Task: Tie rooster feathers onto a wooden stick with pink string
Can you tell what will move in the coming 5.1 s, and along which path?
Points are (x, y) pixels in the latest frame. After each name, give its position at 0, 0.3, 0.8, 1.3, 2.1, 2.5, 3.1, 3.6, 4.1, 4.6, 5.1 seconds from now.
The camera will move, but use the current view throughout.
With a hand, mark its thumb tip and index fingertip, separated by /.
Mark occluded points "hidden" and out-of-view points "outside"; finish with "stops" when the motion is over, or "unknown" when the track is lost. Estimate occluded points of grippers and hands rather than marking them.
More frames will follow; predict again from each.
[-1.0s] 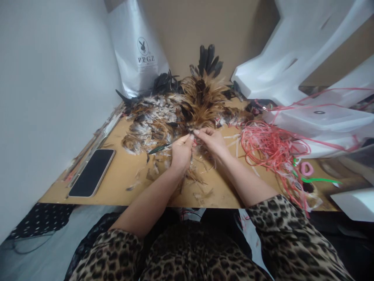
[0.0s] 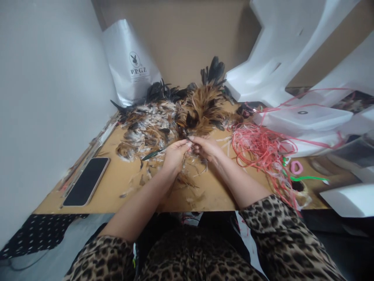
brown and black feather duster on a wooden stick: (203, 107) (202, 107) (195, 109) (187, 106) (192, 108) (196, 106) (190, 100) (196, 107) (201, 104) (181, 102) (179, 109)
left hand: (194, 143)/(192, 142) (190, 137)/(190, 144) (191, 142)/(190, 147) (184, 140)/(181, 143) (180, 141)/(180, 138) (178, 141)/(180, 133) (180, 139)/(179, 137) (179, 141)/(181, 136) (184, 140)/(183, 137) (179, 138)/(177, 139) (179, 140)/(177, 141)

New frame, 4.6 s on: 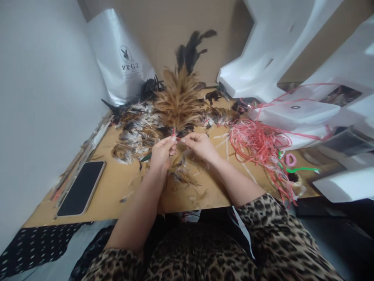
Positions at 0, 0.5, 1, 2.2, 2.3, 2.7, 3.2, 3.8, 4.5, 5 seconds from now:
brown and black feather duster on a wooden stick: (179, 100) (177, 107) (175, 111) (182, 106) (182, 106) (182, 105) (177, 105) (179, 108) (185, 113) (184, 114)
right hand: (181, 140)/(184, 146) (221, 122)/(221, 126) (223, 120)/(224, 121) (181, 139)/(184, 139) (182, 139)/(184, 139) (182, 138)/(186, 137) (191, 132)/(194, 134) (182, 141)/(184, 145) (183, 143)/(183, 148) (182, 143)/(181, 147)

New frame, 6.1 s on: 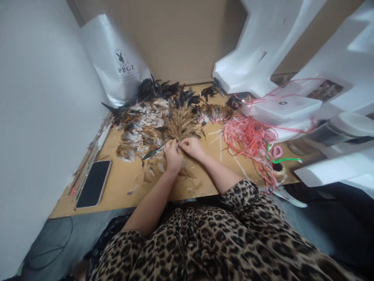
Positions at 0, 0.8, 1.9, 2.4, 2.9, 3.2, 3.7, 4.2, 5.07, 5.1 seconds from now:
length of pink string: (290, 80) (290, 80) (269, 95) (274, 91) (304, 80) (283, 86) (260, 64) (202, 149) (207, 156) (206, 157)
left hand: (177, 148)/(177, 139) (179, 138)/(182, 135) (186, 143)/(187, 143) (186, 144)/(187, 143) (186, 144)/(187, 143) (186, 144)/(187, 144) (185, 144)/(187, 144) (183, 140)/(184, 141) stops
right hand: (181, 145)/(181, 147) (186, 144)/(188, 146) (268, 95)/(267, 94) (277, 91)/(277, 90) (321, 84)/(324, 82) (303, 86)/(303, 76) (274, 63)/(276, 69) (218, 153)/(219, 153) (191, 136)/(193, 139) (189, 136)/(191, 140)

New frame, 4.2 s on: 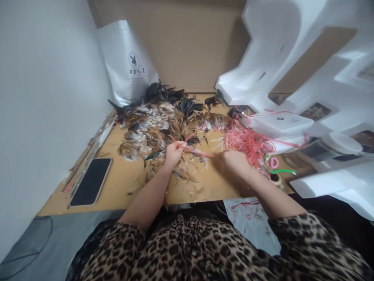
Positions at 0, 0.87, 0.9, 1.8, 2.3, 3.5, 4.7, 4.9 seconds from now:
length of pink string: (203, 155) (207, 162) (206, 161) (193, 163) (192, 165) (195, 166) stops
right hand: (219, 159)/(220, 160) (195, 140)/(196, 144) (193, 141)/(194, 144) (183, 140)/(185, 140) (186, 142)/(186, 141) (187, 140)/(188, 144) (191, 148)/(191, 151) (192, 148)/(194, 150)

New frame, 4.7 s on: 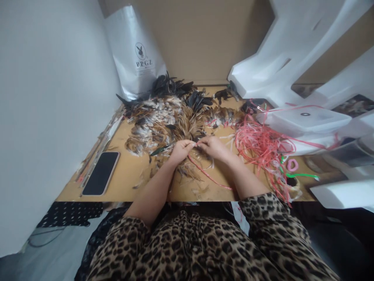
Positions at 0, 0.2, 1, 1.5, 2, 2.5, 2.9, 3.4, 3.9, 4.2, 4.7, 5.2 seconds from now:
length of pink string: (200, 169) (201, 167) (205, 165) (205, 166) (206, 166) (206, 168) (205, 167) (204, 167) (191, 149) (190, 149) (205, 167) (204, 168)
left hand: (196, 144)/(198, 147) (196, 144)/(196, 144) (194, 143)/(192, 144) (194, 144)/(193, 145) (194, 143)/(191, 143) (194, 144)/(192, 144) (194, 144)/(192, 144) (194, 144)/(192, 143) (189, 141)/(190, 144) stops
right hand: (198, 145)/(197, 148) (199, 145)/(200, 147) (197, 142)/(194, 141) (197, 145)/(194, 146) (195, 141)/(195, 146) (194, 144)/(196, 148) (199, 144)/(198, 145) (195, 140)/(193, 141) (190, 148)/(187, 140) (189, 146)/(188, 142) (188, 145)/(190, 146) (189, 146)/(186, 141)

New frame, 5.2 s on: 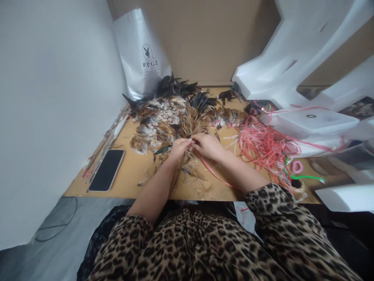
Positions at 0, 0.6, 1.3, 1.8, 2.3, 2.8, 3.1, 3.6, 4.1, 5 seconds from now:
length of pink string: (208, 167) (207, 167) (195, 153) (208, 167) (207, 166) (206, 163) (206, 165) (204, 166) stops
right hand: (193, 145)/(190, 141) (201, 142)/(200, 142) (194, 150)/(191, 149) (194, 142)/(195, 145) (194, 142)/(194, 144) (193, 141)/(194, 143) (193, 141)/(194, 143) (192, 140)/(194, 140) (193, 139)/(194, 139) (193, 136)/(191, 136)

